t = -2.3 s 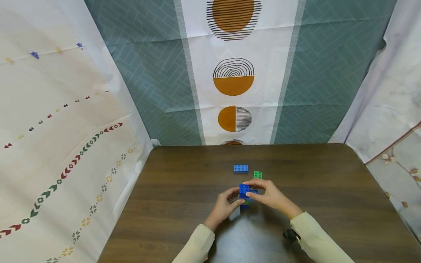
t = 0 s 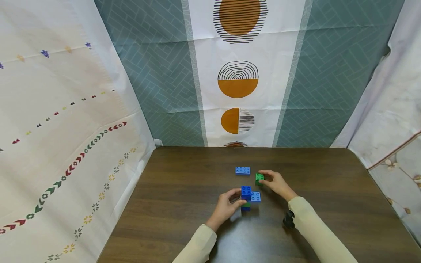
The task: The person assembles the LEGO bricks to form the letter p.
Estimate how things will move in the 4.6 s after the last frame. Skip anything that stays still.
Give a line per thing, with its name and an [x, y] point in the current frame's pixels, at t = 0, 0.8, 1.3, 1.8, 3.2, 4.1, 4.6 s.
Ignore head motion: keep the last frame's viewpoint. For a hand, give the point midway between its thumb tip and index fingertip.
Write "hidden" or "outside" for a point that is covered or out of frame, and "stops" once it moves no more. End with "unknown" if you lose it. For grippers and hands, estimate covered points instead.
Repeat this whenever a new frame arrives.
green square LEGO brick: [259, 178] [259, 177] [259, 177] [261, 178] [262, 191] stops
right hand: [258, 177] [256, 176] [257, 175] [259, 177] [260, 189] [259, 192] [258, 193]

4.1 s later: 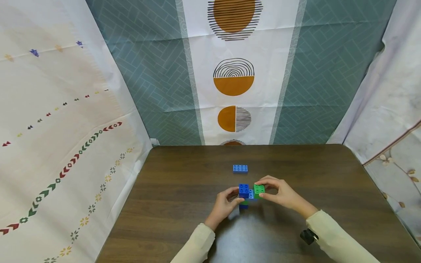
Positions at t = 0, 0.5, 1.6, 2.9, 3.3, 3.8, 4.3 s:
right hand: [256, 190] [255, 190] [255, 179] [246, 165] [245, 166] [244, 168] [243, 171]

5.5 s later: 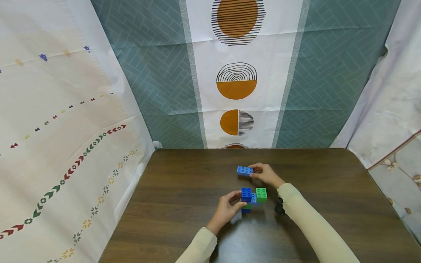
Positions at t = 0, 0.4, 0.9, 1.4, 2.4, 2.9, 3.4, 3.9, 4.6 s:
light blue long LEGO brick: [245, 171] [246, 171] [246, 171] [247, 173] [251, 183] [252, 188] stops
right hand: [248, 171] [250, 171] [250, 171] [251, 174] [256, 184] [256, 189] [256, 191] stops

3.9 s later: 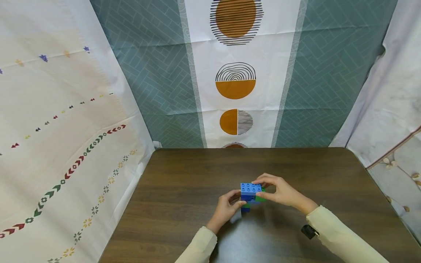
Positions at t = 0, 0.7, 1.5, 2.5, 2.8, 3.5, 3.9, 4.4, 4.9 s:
right hand: [253, 189] [252, 190] [247, 189] [245, 190] [246, 190] [253, 188] [260, 189] [266, 195] [264, 194]

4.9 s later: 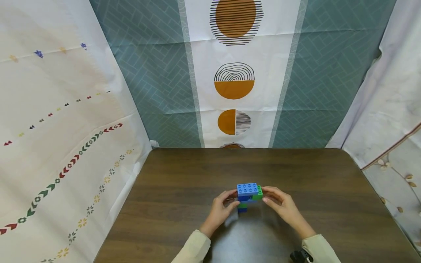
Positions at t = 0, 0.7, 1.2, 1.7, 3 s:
green square LEGO brick: [259, 194] [253, 188] [250, 184] [247, 184] [246, 188]
light blue long LEGO brick: [247, 189] [242, 181] [241, 175] [238, 175] [238, 180]
blue and green LEGO stack: [244, 202] [241, 200] [237, 198] [235, 198] [235, 202]
left hand: [237, 198] [233, 192] [230, 186] [228, 185] [230, 190]
right hand: [262, 195] [256, 189] [253, 186] [250, 185] [249, 189]

